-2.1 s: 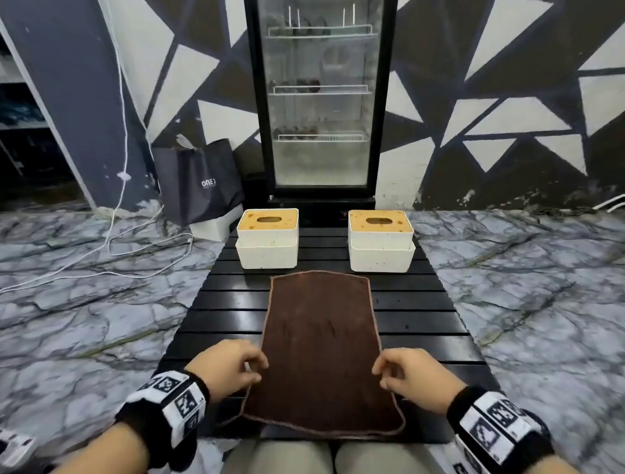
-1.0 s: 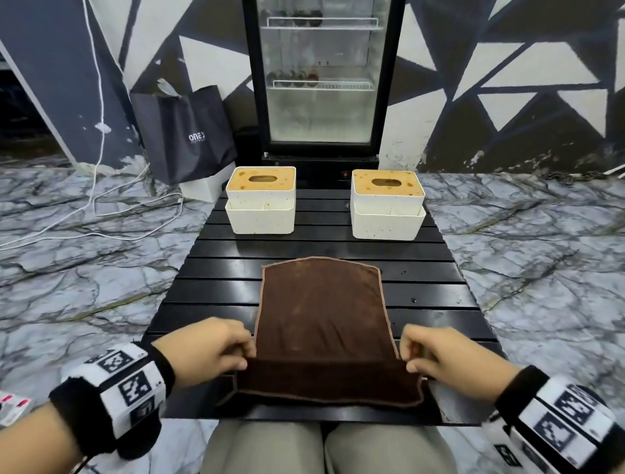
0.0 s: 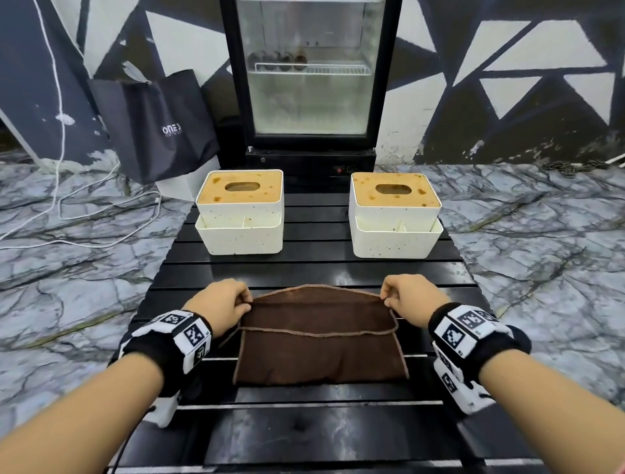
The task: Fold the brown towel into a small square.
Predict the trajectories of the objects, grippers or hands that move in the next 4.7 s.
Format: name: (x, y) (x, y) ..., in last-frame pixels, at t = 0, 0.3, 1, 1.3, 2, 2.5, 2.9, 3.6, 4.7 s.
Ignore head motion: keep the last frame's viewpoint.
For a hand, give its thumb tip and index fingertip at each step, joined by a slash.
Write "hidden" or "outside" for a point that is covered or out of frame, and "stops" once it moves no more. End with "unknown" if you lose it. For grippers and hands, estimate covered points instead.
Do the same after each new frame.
brown towel: (320, 337) (321, 336) (318, 335) (324, 378) (327, 371) (326, 369) (325, 374) (330, 371) (373, 368)
left hand: (249, 303)/(249, 300) (253, 309)/(256, 306) (245, 374)/(251, 366) (233, 415)/(243, 405) (242, 346)/(247, 347) (246, 351)/(250, 348) (247, 371)/(262, 361) (245, 377)/(254, 373) (343, 378)/(351, 356)
right hand: (389, 298)/(383, 300) (385, 312)/(381, 306) (392, 364)/(381, 354) (417, 415)/(406, 406) (410, 341)/(403, 336) (404, 346)/(402, 344) (404, 378)/(396, 355) (408, 402)/(394, 357) (408, 402)/(393, 359)

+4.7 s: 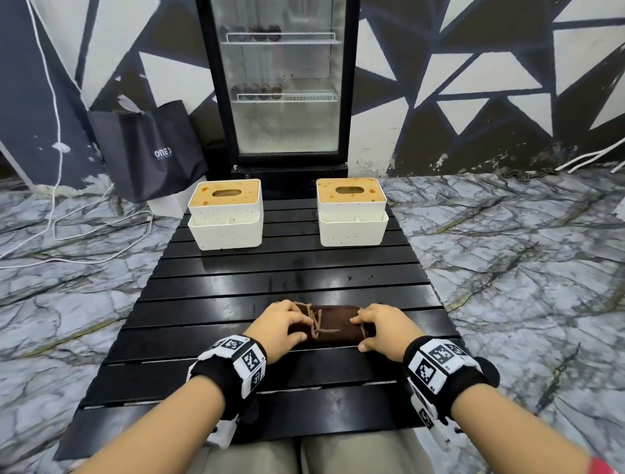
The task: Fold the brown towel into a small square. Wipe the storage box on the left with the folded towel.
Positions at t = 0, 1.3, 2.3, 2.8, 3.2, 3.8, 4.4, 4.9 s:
brown towel: (332, 324) (284, 328) (317, 337) (357, 353) (357, 349) (371, 348) stops
white storage box with wooden lid: (227, 214) (227, 214) (227, 214) (227, 214) (227, 214) (227, 214) (226, 213) (235, 239)
left hand: (308, 331)/(315, 316) (267, 351)/(263, 308) (303, 354)/(295, 313) (338, 368)/(326, 321) (331, 361)/(324, 321) (216, 252)/(208, 221) (206, 233)/(199, 203) (210, 263)/(205, 231)
right hand: (359, 347)/(348, 318) (282, 343)/(261, 327) (313, 352)/(305, 328) (360, 365)/(349, 339) (355, 363)/(348, 341) (270, 247)/(264, 229) (250, 224)/(247, 200) (261, 253)/(256, 226)

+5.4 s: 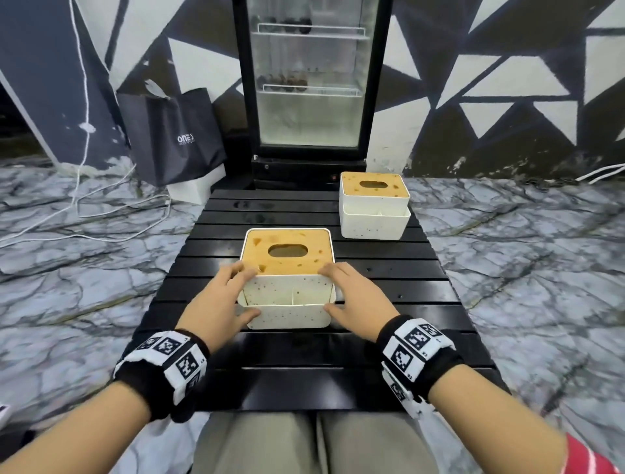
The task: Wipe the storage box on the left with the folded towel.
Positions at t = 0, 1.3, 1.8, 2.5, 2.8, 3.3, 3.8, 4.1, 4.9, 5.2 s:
brown towel: (388, 337) (388, 337) (377, 344) (385, 333) (394, 282) (359, 286) (353, 274) (353, 281) (352, 271) (352, 264)
white storage box with wooden lid: (288, 277) (311, 307) (305, 300) (312, 286) (326, 259) (315, 269) (315, 265) (313, 265) (321, 263) (320, 263)
left hand: (260, 312)/(255, 269) (313, 324)/(297, 284) (366, 303)/(355, 266) (363, 286)/(353, 246) (359, 271)/(330, 210) (340, 272)/(303, 213) (341, 270)/(310, 213) (340, 269)/(308, 213) (349, 276)/(326, 213) (347, 276)/(323, 214)
right hand: (324, 304)/(317, 271) (390, 320)/(380, 297) (378, 353)/(363, 322) (383, 344)/(369, 323) (388, 286)/(387, 256) (365, 287)/(354, 261) (357, 271)/(350, 249) (358, 279)/(351, 255) (354, 269)/(349, 244) (353, 263)/(349, 239)

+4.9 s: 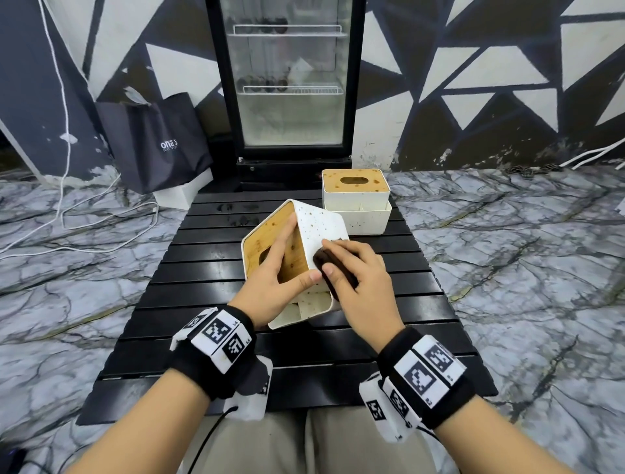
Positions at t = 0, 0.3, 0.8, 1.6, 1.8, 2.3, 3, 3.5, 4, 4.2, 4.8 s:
brown towel: (331, 267) (331, 260) (335, 270) (334, 256) (337, 238) (339, 230) (323, 241) (319, 225) (317, 219) (314, 234) (330, 264)
white storage box with wooden lid: (294, 261) (293, 261) (297, 264) (298, 264) (303, 266) (308, 265) (300, 263) (302, 264) (300, 264) (296, 263) (293, 262)
left hand: (321, 272)/(297, 211) (319, 272)/(294, 211) (312, 263)/(289, 207) (312, 269)/(294, 210) (317, 271)/(301, 211) (326, 274)/(307, 211) (327, 269)/(307, 207) (331, 270)/(310, 209) (329, 267)/(306, 207) (322, 265)/(298, 206) (305, 257)/(282, 206)
right hand: (328, 265)/(323, 240) (328, 259)/(324, 236) (333, 270)/(327, 246) (333, 258)/(331, 232) (335, 237)/(332, 214) (339, 228)/(337, 203) (323, 240)/(319, 212) (328, 222)/(320, 196) (324, 215)/(317, 190) (322, 231)/(315, 204) (336, 261)/(328, 236)

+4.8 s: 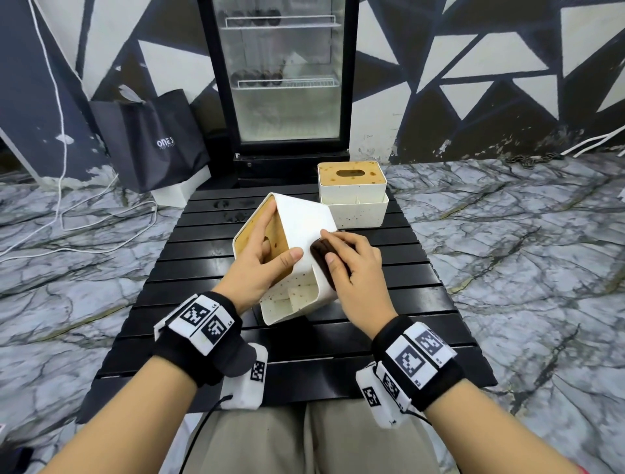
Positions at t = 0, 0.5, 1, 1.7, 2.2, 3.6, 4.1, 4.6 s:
brown towel: (324, 257) (318, 253) (308, 244) (309, 237) (297, 217) (335, 257) (333, 271) (341, 266)
white storage box with wooden lid: (287, 256) (286, 256) (288, 255) (287, 257) (288, 257) (301, 274) (298, 272) (302, 264)
left hand: (298, 251)/(275, 199) (299, 250)/(273, 199) (305, 259)/(283, 199) (301, 266)/(278, 204) (303, 266)/(284, 204) (303, 302)/(307, 237) (310, 262)/(289, 228) (313, 277)/(294, 224)
right hand: (331, 254)/(322, 229) (326, 254)/(316, 228) (317, 245)/(308, 218) (317, 236)/(308, 209) (307, 215)/(299, 189) (337, 243)/(324, 226) (336, 258)/(320, 244) (345, 258)/(334, 240)

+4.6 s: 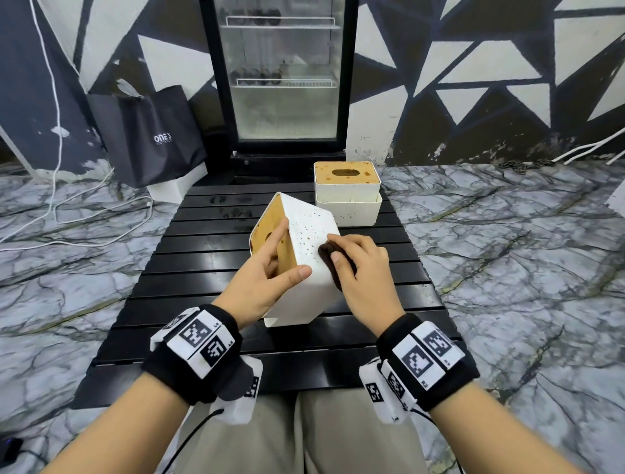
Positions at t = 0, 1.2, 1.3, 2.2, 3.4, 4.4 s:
brown towel: (333, 261) (331, 272) (326, 263) (326, 283) (331, 253) (318, 229)
left hand: (306, 270)/(288, 219) (316, 279)/(297, 219) (318, 278)/(301, 219) (300, 270)/(282, 213) (304, 284)/(288, 221) (317, 287)/(301, 222)
right hand: (337, 253)/(327, 235) (334, 264)/(322, 244) (331, 257)/(319, 235) (329, 282)/(315, 258) (336, 246)/(327, 224) (323, 225)/(314, 202)

